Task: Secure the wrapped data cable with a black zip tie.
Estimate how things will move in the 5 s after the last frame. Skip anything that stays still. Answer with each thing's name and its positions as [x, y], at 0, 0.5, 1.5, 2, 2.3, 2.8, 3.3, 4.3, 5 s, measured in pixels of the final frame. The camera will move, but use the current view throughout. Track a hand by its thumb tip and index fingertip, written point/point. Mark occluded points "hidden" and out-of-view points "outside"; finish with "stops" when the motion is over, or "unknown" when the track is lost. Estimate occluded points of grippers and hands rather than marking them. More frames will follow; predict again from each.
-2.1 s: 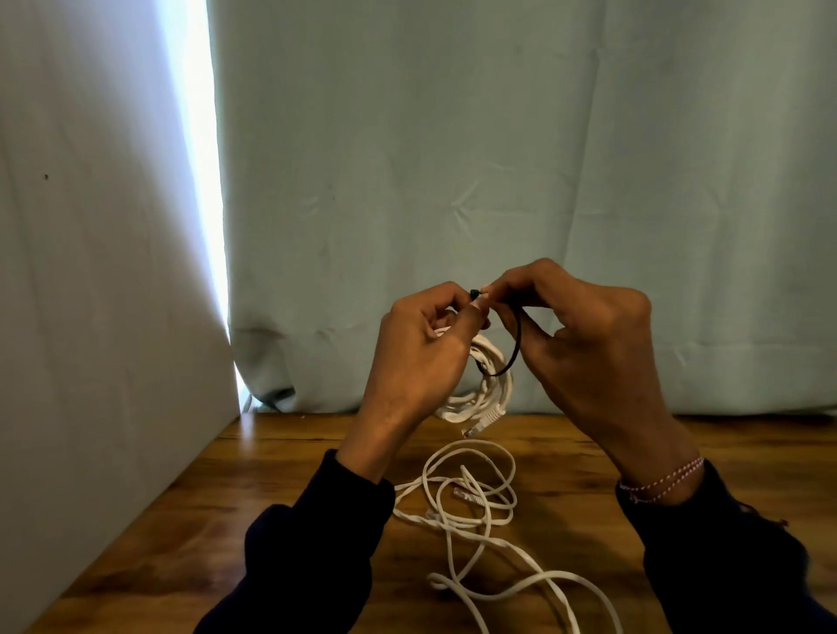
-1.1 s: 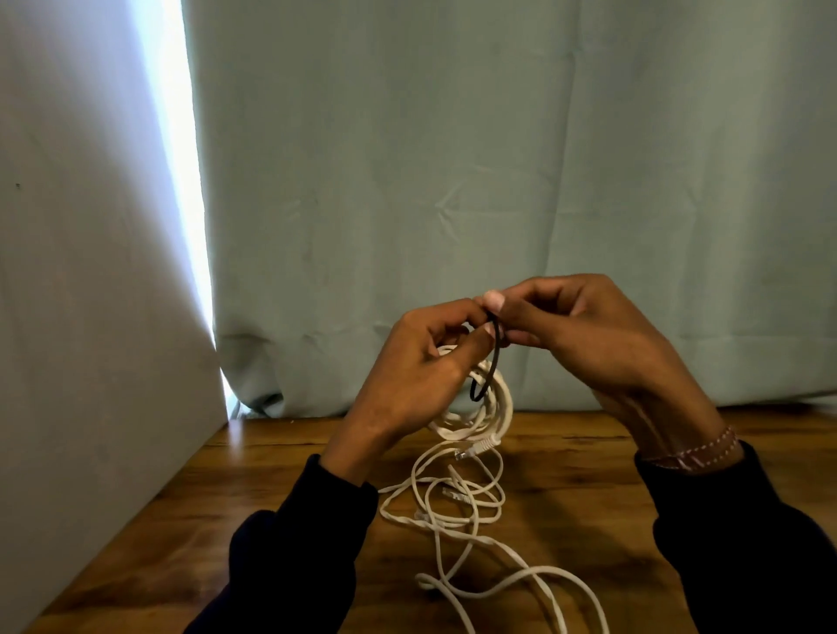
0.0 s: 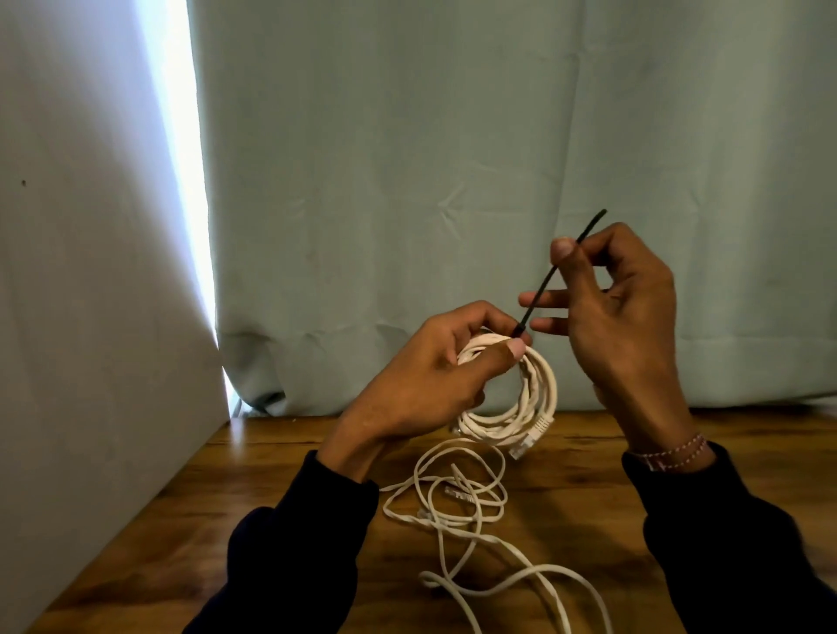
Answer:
coiled white data cable: [510, 390] [496, 379] [491, 373] [523, 389] [524, 392] [515, 385] [507, 380] [442, 352] [452, 353]
black zip tie: [547, 281] [508, 301] [494, 313] [520, 315] [519, 324] [518, 314] [512, 315] [477, 336] [452, 353]
left hand: [513, 336]/[520, 341] [497, 330]/[500, 333] [479, 319]/[482, 320] [519, 334]/[518, 336] [527, 338]/[522, 335] [515, 331]/[511, 335] [505, 333]/[496, 340] [431, 297]/[439, 304] [446, 299]/[444, 306]
right hand: [567, 237]/[565, 258] [498, 283]/[505, 304] [486, 289]/[490, 299] [500, 288]/[513, 308] [500, 293]/[516, 315] [505, 283]/[515, 300] [509, 280]/[516, 296] [456, 333]/[454, 321] [458, 363]/[441, 327]

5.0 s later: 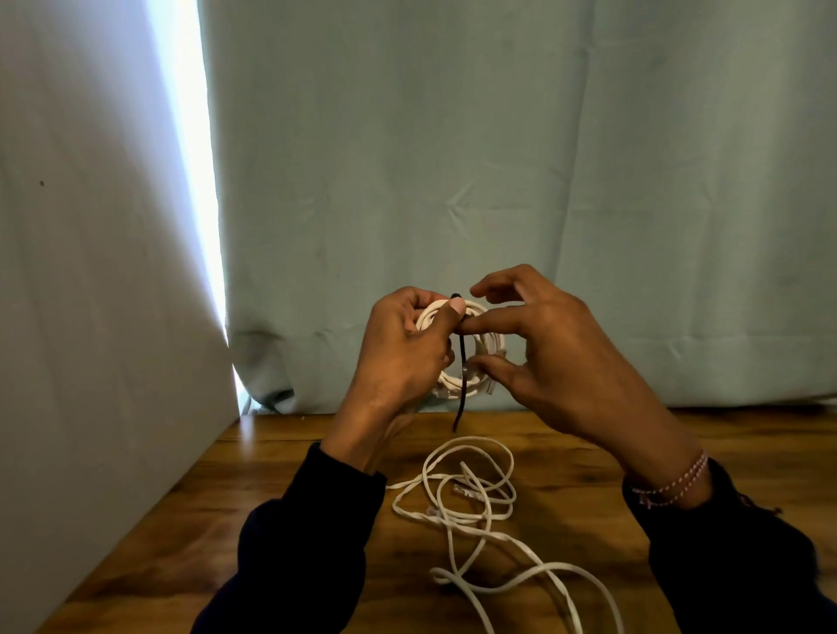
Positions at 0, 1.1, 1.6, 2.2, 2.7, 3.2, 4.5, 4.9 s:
coiled white data cable: [463, 350] [479, 361] [488, 364] [455, 367] [452, 351] [479, 360] [480, 352] [493, 348]
black zip tie: [463, 350] [472, 279] [493, 298] [465, 312] [455, 326] [466, 334] [492, 299] [506, 295]
left hand: [457, 296]/[455, 304] [479, 312]/[480, 308] [484, 313]/[483, 309] [447, 311]/[457, 310] [449, 305]/[459, 305] [474, 313]/[476, 306] [487, 306]/[489, 292] [496, 302]/[494, 288]
right hand: [469, 360]/[452, 324] [475, 329]/[472, 294] [494, 294]/[501, 274] [469, 313]/[465, 292] [463, 322]/[460, 300] [471, 326]/[488, 288] [508, 294]/[500, 280] [522, 270]/[526, 264]

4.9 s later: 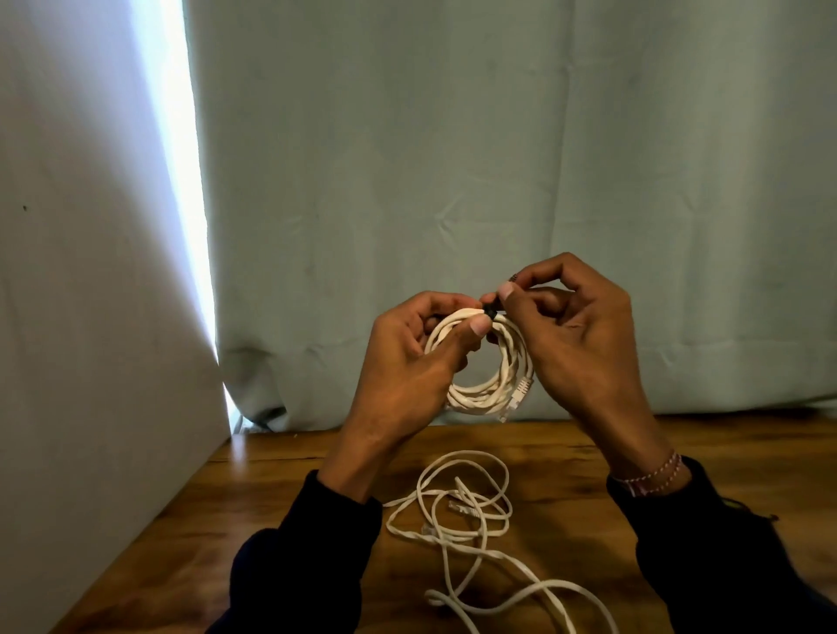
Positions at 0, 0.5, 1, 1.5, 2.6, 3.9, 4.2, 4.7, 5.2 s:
coiled white data cable: [480, 363] [458, 351] [456, 354] [459, 355] [461, 371] [463, 378] [465, 379] [464, 382] [465, 386]
black zip tie: [492, 310] [463, 302] [459, 307] [469, 314] [481, 338] [489, 348] [484, 346] [481, 349] [478, 355]
left hand: [482, 317]/[480, 303] [457, 308]/[467, 299] [454, 315]/[465, 301] [464, 321]/[470, 302] [480, 345]/[483, 325] [492, 364]/[491, 331] [489, 361]/[484, 334] [483, 360]/[483, 335] [482, 365]/[487, 342]
right hand: [506, 285]/[511, 279] [489, 305]/[484, 278] [489, 312]/[481, 297] [493, 313]/[483, 301] [489, 334]/[481, 349] [499, 347]/[491, 360] [496, 344]/[488, 349] [501, 359]/[476, 350] [486, 369]/[491, 366]

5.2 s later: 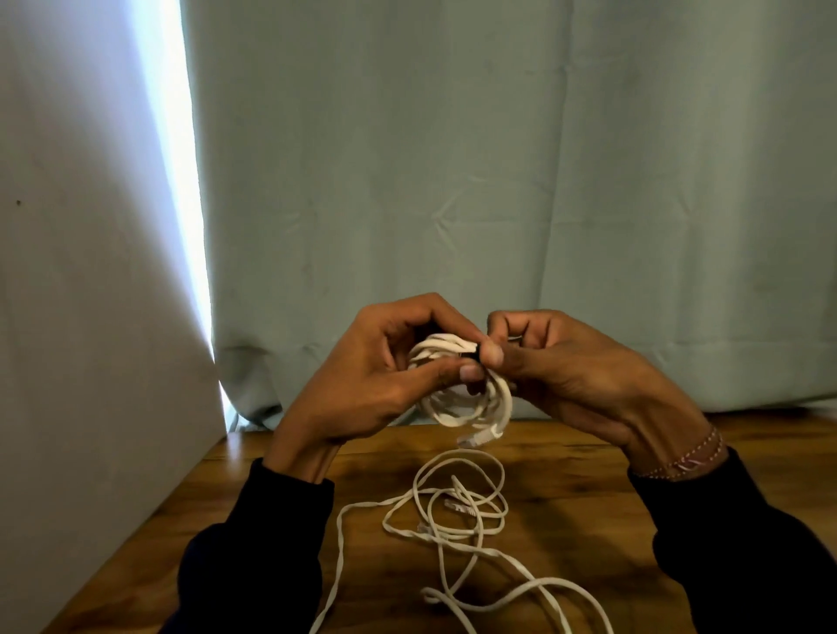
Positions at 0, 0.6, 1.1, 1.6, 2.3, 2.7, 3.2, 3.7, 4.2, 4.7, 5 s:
coiled white data cable: [463, 383] [469, 344] [465, 329] [458, 323] [457, 325] [451, 324] [454, 320] [448, 303] [431, 322] [442, 331] [448, 332]
black zip tie: [476, 353] [470, 324] [468, 301] [467, 291] [467, 309] [459, 304] [460, 300] [466, 310] [445, 350] [438, 371] [447, 380]
left hand: [479, 362]/[485, 340] [463, 310]/[461, 336] [446, 294]/[461, 325] [445, 294]/[453, 328] [450, 302]/[465, 314] [443, 303]/[454, 322] [442, 301]/[459, 320] [436, 308]/[449, 305] [406, 313]/[415, 323] [401, 310]/[417, 315] [428, 297]/[439, 300]
right hand: [484, 367]/[489, 364] [464, 356]/[461, 317] [470, 331]/[466, 295] [474, 312]/[475, 281] [455, 332]/[453, 312] [459, 325]/[444, 319] [458, 324]/[440, 317] [465, 339]/[450, 311] [457, 354]/[447, 287] [486, 310]/[487, 295] [488, 317]/[477, 307]

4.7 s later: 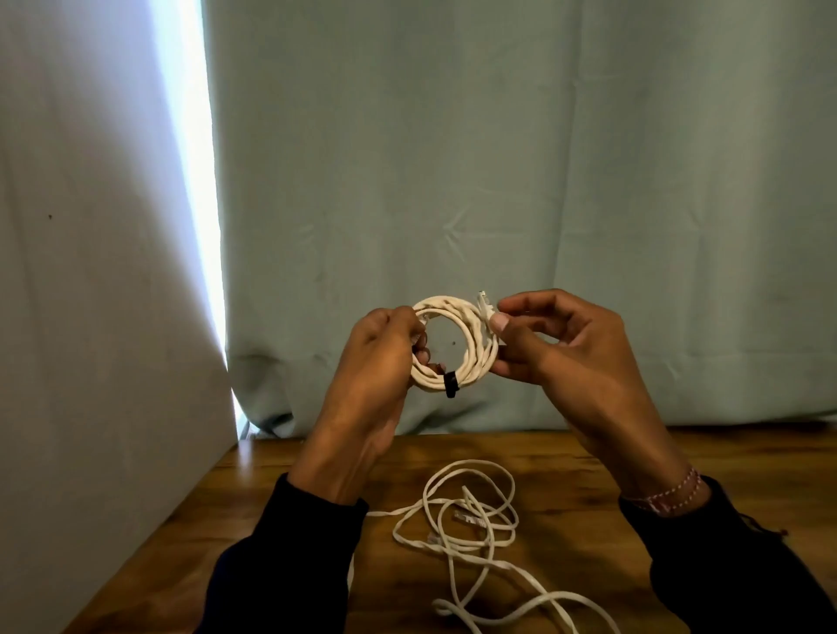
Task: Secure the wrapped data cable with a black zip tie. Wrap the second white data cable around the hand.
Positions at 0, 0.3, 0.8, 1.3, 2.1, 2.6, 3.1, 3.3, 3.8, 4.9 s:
coiled white data cable: [454, 344] [459, 345] [443, 353] [451, 362] [463, 368] [455, 359] [446, 344] [443, 337] [535, 376] [593, 483]
black zip tie: [450, 383] [459, 392] [437, 393] [446, 403] [451, 412] [451, 400] [452, 317] [448, 301] [534, 336] hidden
left hand: [414, 322]/[429, 327] [441, 310]/[451, 312] [430, 310]/[434, 324] [443, 312]/[447, 328] [448, 301]/[454, 343] [452, 315]/[456, 318] [430, 331]/[425, 329] [431, 331]/[416, 308] [501, 366]/[493, 352] [504, 453]/[513, 449]
right hand: [498, 323]/[498, 308] [499, 330]/[488, 320] [472, 337]/[462, 332] [472, 363]/[487, 323] [465, 370]/[465, 330] [466, 343]/[473, 313] [464, 373]/[463, 345] [480, 341]/[480, 312] [556, 367]/[554, 355] [582, 459]/[594, 458]

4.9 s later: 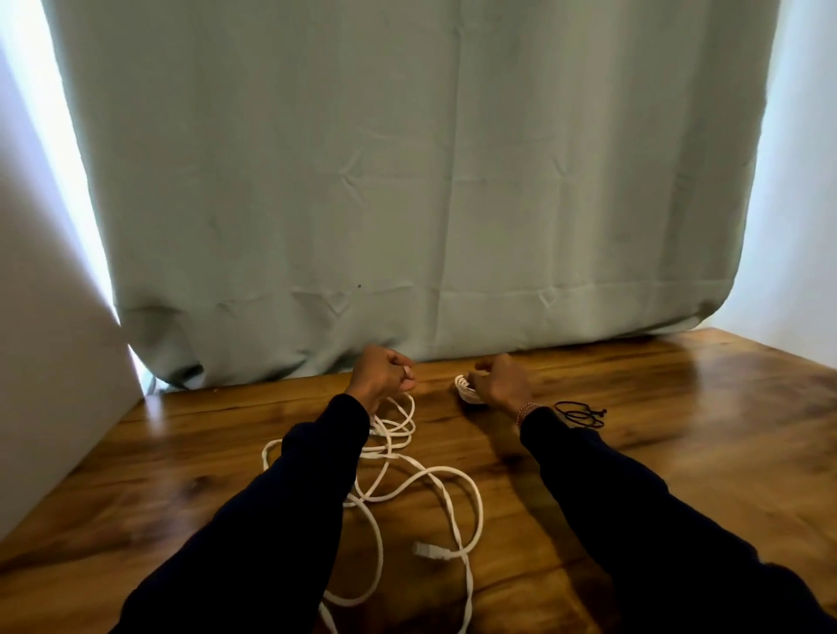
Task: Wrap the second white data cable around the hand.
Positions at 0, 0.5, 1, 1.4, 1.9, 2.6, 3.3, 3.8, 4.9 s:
loose white data cable: [390, 451] [376, 414] [332, 253] [326, 221] [294, 262] [308, 274] [309, 236] [301, 284] [324, 282]
left hand: [401, 376]/[409, 371] [351, 377]/[347, 360] [306, 303]/[307, 333] [291, 288]/[292, 326] [278, 281]/[289, 302] [298, 278]/[314, 308] [291, 286]/[293, 322] [280, 274]/[300, 297] [289, 278]/[305, 295]
right hand: [465, 374]/[476, 373] [379, 366]/[386, 379] [355, 243]/[346, 246] [372, 184]/[364, 191] [306, 272]/[311, 250] [323, 274]/[290, 242] [320, 185]/[320, 196] [297, 273]/[302, 272] [322, 230]/[306, 193]

